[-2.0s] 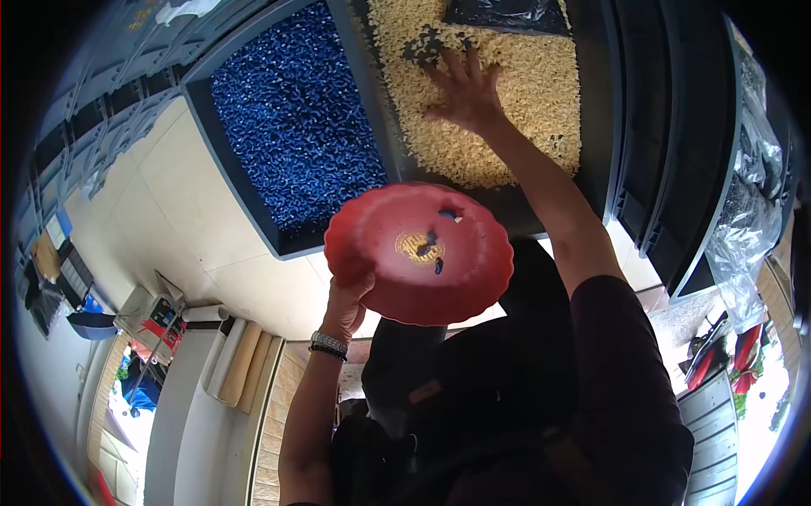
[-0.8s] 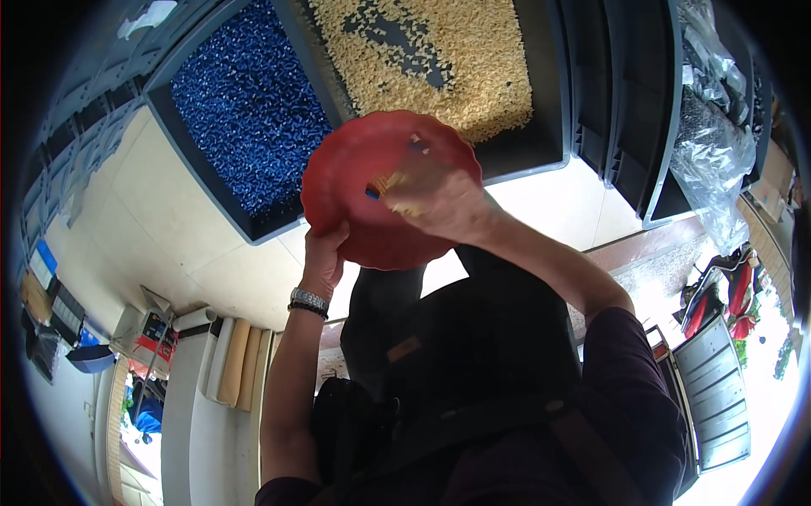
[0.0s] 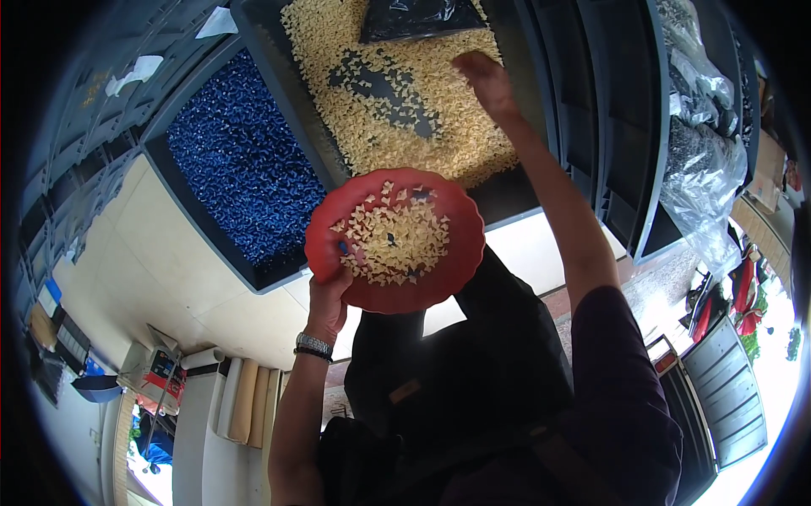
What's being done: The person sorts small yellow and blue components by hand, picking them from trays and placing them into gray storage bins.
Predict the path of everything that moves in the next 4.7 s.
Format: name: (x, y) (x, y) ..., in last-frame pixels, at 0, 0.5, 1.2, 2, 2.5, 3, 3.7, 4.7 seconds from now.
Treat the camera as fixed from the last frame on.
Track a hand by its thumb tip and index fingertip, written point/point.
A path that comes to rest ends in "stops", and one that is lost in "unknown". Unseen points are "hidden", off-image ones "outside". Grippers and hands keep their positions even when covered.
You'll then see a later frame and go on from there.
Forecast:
red scalloped plastic bowl: (395, 240) (381, 266) (370, 266) (382, 277) (390, 270) (377, 273) (379, 293) (381, 291)
handful of small yellow parts: (394, 238) (384, 262) (373, 264) (382, 273) hidden hidden hidden hidden
handful of small yellow parts: hidden hidden hidden hidden hidden hidden (380, 197) (418, 188)
left hand: (352, 270)/(342, 248) (344, 292)/(331, 269) (336, 300)/(327, 278) (345, 306)/(337, 286) (347, 298)/(338, 276) (336, 303)/(323, 280) (343, 321)/(333, 297) (347, 325)/(336, 302)
right hand: (460, 64)/(453, 63) (397, 162)/(407, 123) (392, 210)/(386, 199) (404, 242)/(392, 231) (332, 178)/(335, 180) (287, 49)/(298, 22) (391, 225)/(384, 206) (398, 172)/(392, 181)

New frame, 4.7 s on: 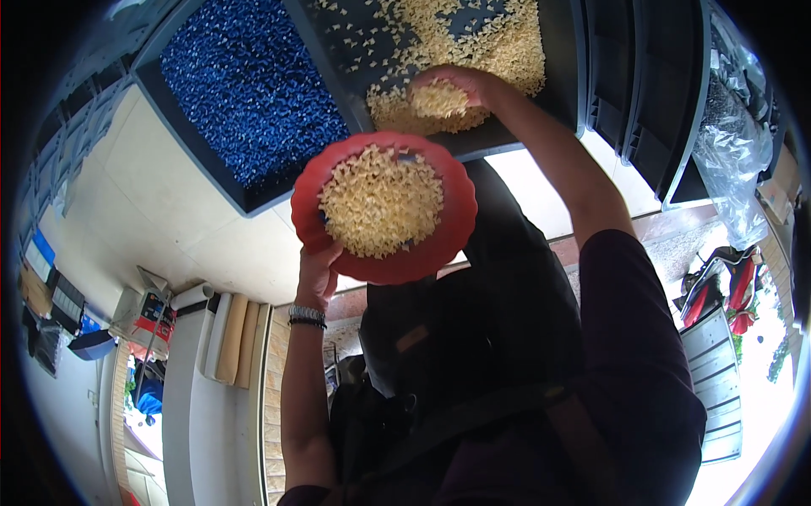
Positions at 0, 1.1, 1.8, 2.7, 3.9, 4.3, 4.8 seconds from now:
red scalloped plastic bowl: (384, 207) (395, 172) (367, 193) (393, 198) (380, 217) stops
handful of small yellow parts: hidden hidden (444, 122) (478, 160) hidden hidden hidden
handful of small yellow parts: hidden hidden hidden hidden (396, 18) (385, 116) (458, 105)
left hand: (342, 242)/(332, 217) (349, 211)/(338, 186) (330, 236)/(316, 211) (349, 244)/(343, 219) (345, 249)/(330, 223) (342, 247)/(326, 220) (340, 261)/(326, 232)
right hand: (418, 78)/(409, 90) (474, 46)/(498, 30) (435, 125)/(430, 108) (447, 158)/(430, 147) (400, 35)/(395, 9) (412, 148)/(391, 125) (443, 108)/(433, 98)

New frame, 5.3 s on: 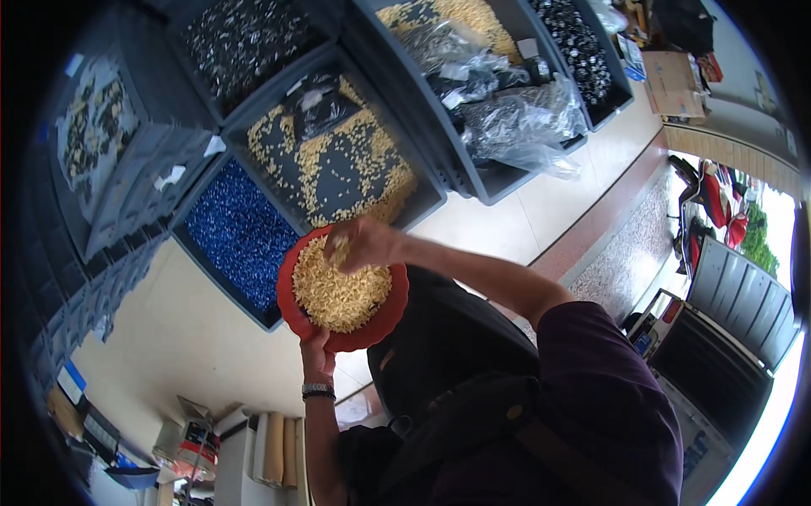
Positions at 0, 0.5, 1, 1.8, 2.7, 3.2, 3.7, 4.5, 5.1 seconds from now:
red scalloped plastic bowl: (342, 288) (345, 273) (369, 258) (392, 265) (305, 428) (315, 499) (322, 499) (338, 466) hidden
left hand: (327, 326)/(316, 309) (319, 323)/(301, 291) (338, 314)/(313, 278) (346, 317)/(318, 268) (277, 476)/(259, 448) outside outside (303, 492)/(278, 454) unknown
right hand: (344, 267)/(331, 258) (355, 333)/(349, 308) (404, 341)/(400, 316) (509, 303)/(532, 290) (463, 494)/outside outside outside (386, 87)/(374, 85) (376, 71)/(379, 68)

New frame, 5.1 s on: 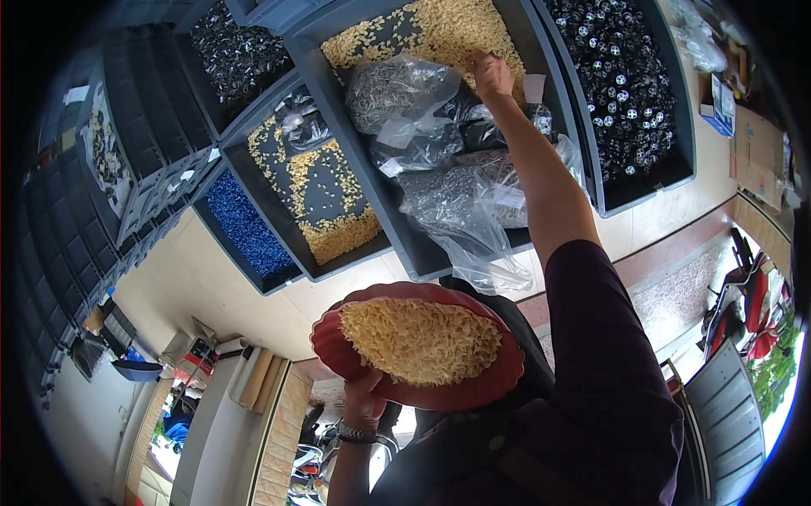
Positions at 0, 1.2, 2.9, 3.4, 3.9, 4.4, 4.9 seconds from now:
red scalloped plastic bowl: hidden (398, 393) (385, 442) (350, 429) (286, 393) (313, 288) (354, 198)
small yellow plastic part: hidden (742, 184) (428, 366) hidden hidden hidden hidden
right hand: (473, 64)/(475, 62) (748, 216)/(740, 151) (434, 368)/(421, 363) (434, 353)/(433, 349) (370, 343)/(370, 342) (392, 273)/(393, 273) (401, 189)/(403, 189)

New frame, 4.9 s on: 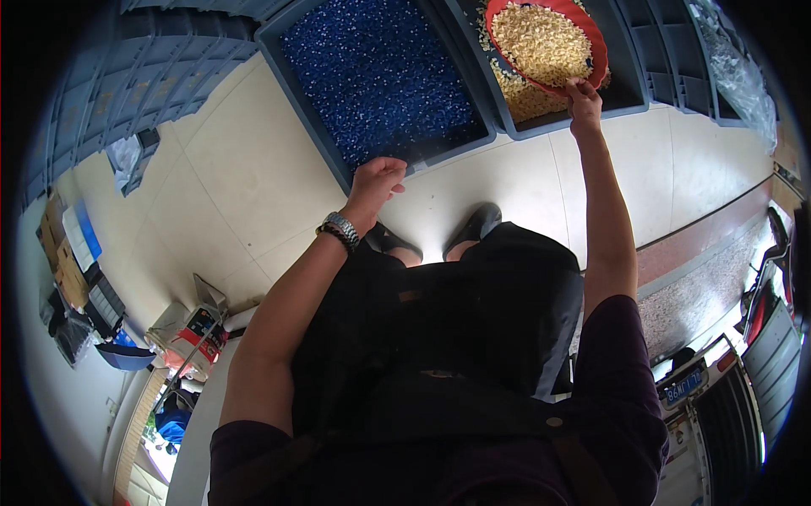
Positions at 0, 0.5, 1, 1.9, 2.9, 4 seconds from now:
red scalloped plastic bowl: (546, 46) (525, 46) stops
small yellow plastic part: hidden hidden hidden (442, 129) (442, 144) (442, 153)
small blue plastic part: hidden hidden hidden (411, 133) (438, 149) (429, 145)
left hand: (401, 168)/(403, 166) (378, 117)/(375, 112) (386, 99)/(377, 96) (402, 135)/(408, 136) (426, 142)/(444, 156) (419, 144)/(435, 142)
right hand: (567, 78)/(569, 79) (548, 68)/(550, 68) (570, 69)/(573, 68) (450, 129)/(447, 126) (449, 142)/(453, 143) (455, 156)/(454, 155)

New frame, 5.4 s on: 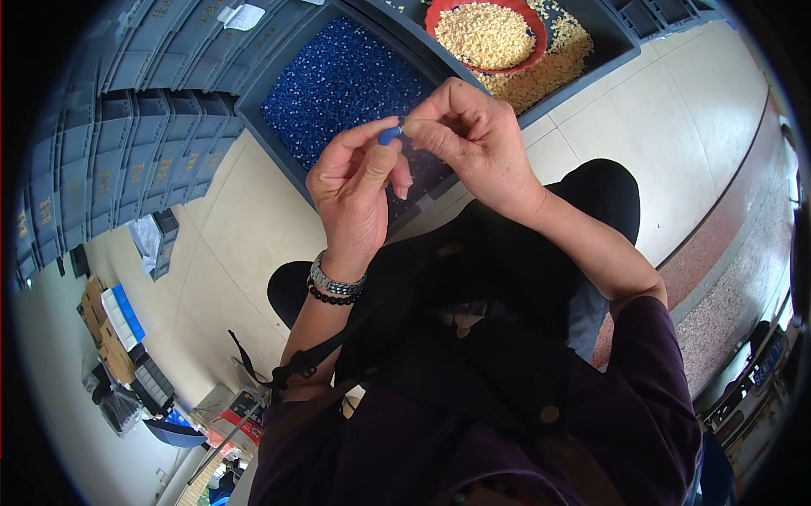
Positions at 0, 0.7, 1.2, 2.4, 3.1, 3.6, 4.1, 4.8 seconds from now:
small yellow plastic part: (404, 128) (408, 142) (409, 146) (389, 141) hidden hidden hidden hidden
small blue plastic part: (389, 134) (399, 147) (402, 151) (375, 146) (389, 150) hidden hidden hidden
left hand: (385, 143)/(387, 124) (392, 151)/(400, 137) (393, 154)/(402, 143) (349, 138)/(376, 141) (374, 143)/(386, 152) (359, 145)/(358, 141) (373, 159)/(369, 146) (376, 189)/(382, 181)
right hand: (415, 128)/(420, 129) (415, 142)/(423, 135) (416, 146)/(425, 143) (400, 135)/(398, 136) (408, 145)/(418, 148) (457, 96)/(463, 103) outside (536, 43)/(546, 46)

